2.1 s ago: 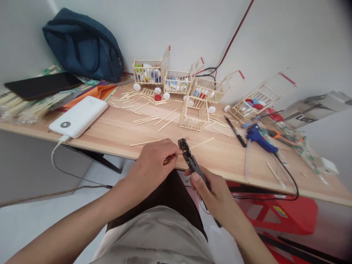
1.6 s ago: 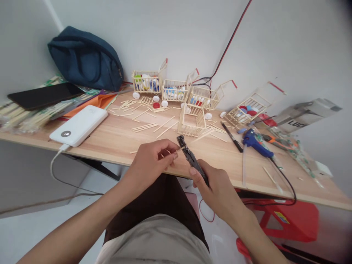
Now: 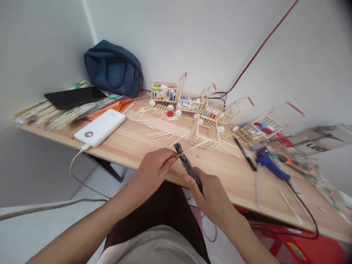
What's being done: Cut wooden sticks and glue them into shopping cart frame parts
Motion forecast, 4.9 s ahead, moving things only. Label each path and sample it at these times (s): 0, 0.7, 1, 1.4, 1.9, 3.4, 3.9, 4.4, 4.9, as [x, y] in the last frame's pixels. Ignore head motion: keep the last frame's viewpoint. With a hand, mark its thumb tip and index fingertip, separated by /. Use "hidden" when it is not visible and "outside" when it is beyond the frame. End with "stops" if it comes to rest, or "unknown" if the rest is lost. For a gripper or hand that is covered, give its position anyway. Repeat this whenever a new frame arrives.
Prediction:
black cutting pliers: [190, 169] [189, 166] [189, 163] [185, 158] [181, 150] [202, 153] [193, 162] [191, 165] [185, 164]
long wooden stick: [190, 149] [188, 147] [188, 145] [182, 142] [182, 133] [198, 129] [189, 139] [184, 143] [179, 141]
left hand: [174, 157]/[181, 161] [174, 155]/[177, 162] [174, 154]/[178, 160] [170, 149]/[171, 157] [169, 143]/[168, 148] [185, 143]/[183, 138] [173, 152]/[172, 158] [170, 155]/[169, 162] [164, 157]/[164, 161]
right hand: [186, 174]/[187, 179] [183, 175]/[190, 181] [183, 171]/[188, 178] [179, 165]/[187, 174] [175, 158]/[185, 162] [199, 164]/[201, 178] [192, 172]/[200, 187] [189, 172]/[199, 188] [183, 172]/[191, 187]

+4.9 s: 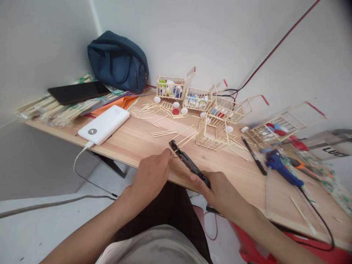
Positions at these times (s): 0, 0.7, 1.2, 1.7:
black cutting pliers: [191, 166] [197, 163] [232, 173] [236, 174]
left hand: [169, 158]/[169, 162] [165, 154]/[164, 158] [172, 152]/[169, 155] [166, 144]/[165, 147]
right hand: [190, 175]/[198, 190] [200, 169]/[205, 182] [233, 185]/[236, 177] [236, 187]/[243, 169]

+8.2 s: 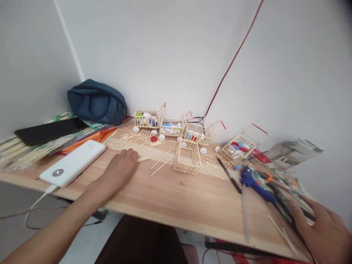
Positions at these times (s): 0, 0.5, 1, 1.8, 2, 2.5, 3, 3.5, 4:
long wooden stick: [162, 166] [164, 164] [162, 172] [168, 175] [168, 177] [168, 174] [171, 184] stops
long wooden stick: [161, 159] [161, 159] [153, 165] [154, 167] [155, 165] [156, 169] [153, 176] stops
left hand: [129, 162]/[135, 161] [130, 163]/[135, 162] [128, 158]/[133, 156] [153, 181]/[157, 180] [153, 183]/[155, 184] [152, 186]/[153, 188] [154, 194]/[161, 193] [156, 186]/[157, 191] [153, 179]/[157, 183]

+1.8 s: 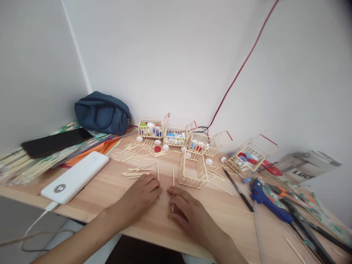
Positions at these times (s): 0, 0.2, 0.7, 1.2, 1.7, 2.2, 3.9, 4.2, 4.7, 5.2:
long wooden stick: [173, 189] [173, 191] [173, 188] [176, 200] [176, 200] [175, 197] [188, 208] stops
long wooden stick: [158, 180] [159, 178] [161, 183] [158, 190] [158, 196] [158, 193] [159, 198] stops
left hand: [158, 196]/[161, 195] [157, 199]/[160, 199] [157, 203]/[158, 205] [158, 212]/[166, 211] [161, 203]/[162, 208] [158, 195]/[162, 198] [102, 208]/[103, 206] [111, 198]/[116, 195] [139, 177]/[139, 179] [145, 170]/[144, 172]
right hand: [173, 216]/[171, 211] [174, 218]/[172, 214] [173, 213]/[172, 215] [189, 214]/[183, 212] [205, 200]/[200, 197] [181, 202]/[181, 205] [196, 219]/[197, 221] [196, 219]/[196, 224] stops

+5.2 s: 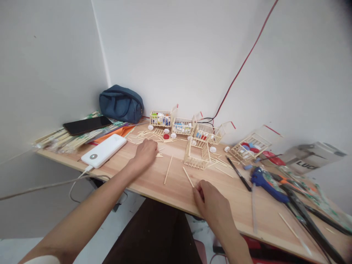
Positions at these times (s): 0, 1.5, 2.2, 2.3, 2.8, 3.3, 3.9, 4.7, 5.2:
long wooden stick: [191, 182] [180, 176] stops
short wooden stick: [156, 152] [172, 162] [172, 162] [173, 157] [181, 163] stops
left hand: [156, 150]/[155, 153] [166, 165]/[165, 167] [168, 165]/[165, 169] [167, 160]/[168, 164] [176, 163]/[174, 164] [172, 160]/[172, 162] stops
right hand: [198, 190]/[199, 195] [183, 177]/[183, 182] [182, 177]/[184, 184] [183, 177]/[185, 184] [188, 174]/[189, 175] [189, 168]/[186, 167] [187, 166]/[185, 167] [184, 175]/[180, 172] [183, 176]/[180, 173]

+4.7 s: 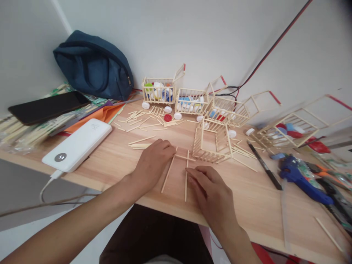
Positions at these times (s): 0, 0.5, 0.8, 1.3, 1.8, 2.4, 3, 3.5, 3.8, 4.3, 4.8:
miniature wooden shopping cart: [287, 134] [287, 134] [287, 134] [287, 134] [287, 134] [287, 134] [292, 131] [308, 129] [322, 124] [326, 123] outside
right hand: [193, 177]/[187, 170] [192, 178]/[186, 172] [191, 178]/[186, 171] [190, 179]/[184, 171] [191, 180]/[183, 172] [303, 145]/[306, 137] [289, 142]/[285, 141] [314, 141]/[306, 138] [335, 138]/[325, 138] outside/[348, 132] outside

